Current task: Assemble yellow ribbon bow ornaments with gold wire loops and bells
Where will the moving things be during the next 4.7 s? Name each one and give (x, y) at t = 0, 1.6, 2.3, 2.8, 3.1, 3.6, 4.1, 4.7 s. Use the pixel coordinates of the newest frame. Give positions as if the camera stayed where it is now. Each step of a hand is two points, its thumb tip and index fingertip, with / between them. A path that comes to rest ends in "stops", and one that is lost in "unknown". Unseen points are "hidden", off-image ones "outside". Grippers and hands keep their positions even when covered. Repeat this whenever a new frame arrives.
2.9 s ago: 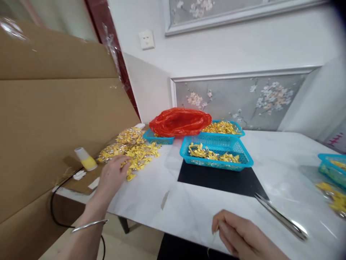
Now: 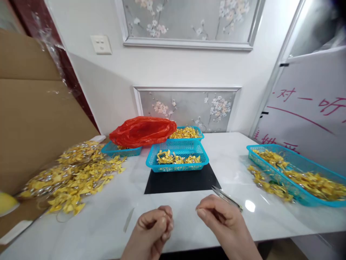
yellow ribbon bow ornament with bell: hidden hidden (172, 154) (175, 151) (183, 177) (192, 201) (196, 193) (195, 199)
thin gold wire strand: (197, 209) hidden (228, 223) (224, 227) (213, 200) (207, 204) (199, 207) (202, 183)
left hand: (168, 215)/(166, 227) (184, 225)/(169, 228) (176, 148)/(175, 144) (168, 142)/(171, 143) (165, 171)/(173, 167) (181, 174)/(185, 184) (192, 192)/(195, 197) (191, 190)/(191, 201)
right hand: (198, 210)/(197, 220) (202, 194)/(205, 207) (225, 190)/(222, 204) (220, 194)/(218, 210) (216, 189)/(209, 190) (193, 200)/(189, 204) (199, 185)/(199, 195) (209, 182)/(203, 191)

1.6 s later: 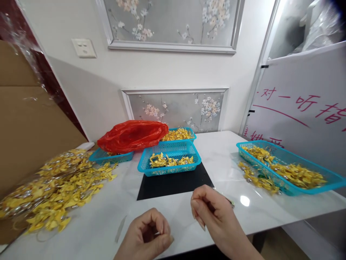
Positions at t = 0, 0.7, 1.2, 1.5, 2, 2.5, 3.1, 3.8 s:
yellow ribbon bow ornament with bell: hidden (165, 158) (166, 155) (174, 181) (182, 206) (186, 197) (185, 202) (183, 213)
thin gold wire strand: hidden (218, 223) (214, 228) (204, 202) (197, 206) (189, 211) (192, 185) hidden
left hand: (176, 230)/(161, 236) (169, 152)/(167, 148) (159, 146)/(162, 147) (156, 176)/(163, 172) (170, 179)/(175, 189) (182, 196)/(185, 201) (181, 194)/(182, 205) (181, 195)/(183, 215)
right hand: (192, 197)/(196, 210) (215, 191)/(213, 205) (210, 195)/(210, 211) (206, 190)/(200, 191) (183, 204)/(179, 209) (188, 188)/(190, 198) (199, 184)/(194, 194) (186, 199)/(189, 218)

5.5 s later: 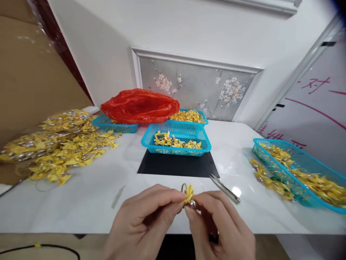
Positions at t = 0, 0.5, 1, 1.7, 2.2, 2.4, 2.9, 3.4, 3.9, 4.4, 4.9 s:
yellow ribbon bow ornament with bell: (189, 196) (187, 198) (187, 199) (186, 203) (189, 207) (186, 207) (187, 208) (186, 212) (183, 211) (174, 206) (157, 200)
thin gold wire strand: hidden hidden (194, 211) (192, 219) (189, 226) (192, 225) hidden hidden hidden hidden hidden
left hand: (177, 202)/(189, 204) (175, 201)/(186, 203) (174, 199)/(186, 200) (176, 201)/(187, 201) (181, 204)/(188, 206) (179, 204)/(186, 197) (180, 203)/(189, 204) (187, 218)/(185, 211) (179, 219)/(176, 209) (177, 212)/(168, 193) (165, 197)/(154, 189)

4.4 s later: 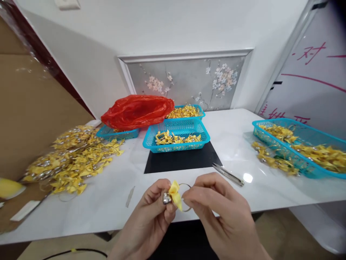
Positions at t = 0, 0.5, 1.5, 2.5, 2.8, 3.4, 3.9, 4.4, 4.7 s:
yellow ribbon bow ornament with bell: (174, 196) (156, 192) (171, 197) (176, 204) (175, 206) (176, 206) (180, 205) (175, 199) (173, 203)
left hand: (177, 200)/(168, 185) (165, 190)/(154, 183) (173, 198)/(169, 188) (170, 205)/(174, 200) (169, 205)/(172, 190) (171, 201)/(177, 191) (177, 210)/(178, 203) (178, 206)/(177, 199) (179, 207)/(183, 204)
right hand: (194, 196)/(185, 204) (190, 195)/(174, 202) (199, 196)/(182, 203) (188, 203)/(182, 214) (188, 204)/(180, 214) (193, 203)/(182, 210) (194, 202)/(183, 210) (198, 203)/(185, 201) (184, 207)/(171, 217)

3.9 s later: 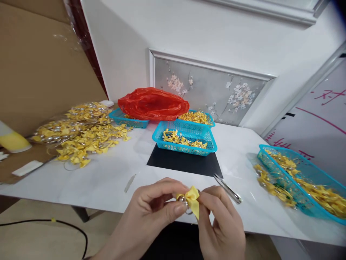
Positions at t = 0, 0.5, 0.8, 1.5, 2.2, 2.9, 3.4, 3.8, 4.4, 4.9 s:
yellow ribbon bow ornament with bell: (189, 199) (183, 194) (182, 196) (184, 191) (196, 191) (189, 185) stops
thin gold wire strand: hidden hidden hidden hidden hidden hidden (194, 207) (190, 201) (189, 195) (190, 195)
left hand: (187, 203)/(191, 196) (184, 200)/(186, 193) (185, 202)/(191, 200) (183, 195)/(183, 193) (187, 188)/(190, 190) (185, 183)/(186, 194) (183, 183)/(183, 193) (183, 185)/(183, 194) (184, 187)/(185, 194) (186, 189)/(189, 193)
right hand: (200, 200)/(191, 205) (205, 202)/(196, 197) (194, 202)/(180, 208) (225, 194)/(224, 190) (206, 192)/(202, 205) (195, 204)/(185, 202) (222, 207)/(212, 198) (202, 203)/(198, 209) (199, 199)/(192, 207) (199, 199)/(194, 209)

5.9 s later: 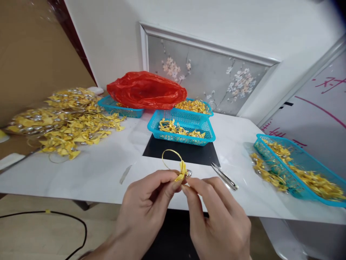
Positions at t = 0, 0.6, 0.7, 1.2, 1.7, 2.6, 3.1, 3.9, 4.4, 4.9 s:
yellow ribbon bow ornament with bell: (183, 173) (183, 178) (182, 175) (187, 190) (189, 193) (184, 192) (182, 191) (189, 207) (190, 219) (193, 225)
thin gold wire strand: (185, 185) (186, 185) (185, 189) (181, 214) (185, 215) (179, 208) (175, 207) hidden hidden hidden
left hand: (178, 180)/(184, 185) (175, 183)/(184, 186) (177, 182)/(184, 188) (187, 188)/(184, 199) (191, 196)/(185, 208) (184, 189)/(185, 196) (182, 187)/(180, 197) (190, 200)/(187, 211) (185, 218)/(183, 216) (178, 225)/(192, 230)
right hand: (191, 186)/(184, 184) (187, 188)/(187, 191) (186, 188)/(188, 187) (190, 184)/(187, 184) (192, 174)/(194, 183) (188, 188)/(191, 191) (197, 184)/(189, 182) (200, 174)/(201, 181) (221, 181)/(216, 191) (218, 168)/(219, 180)

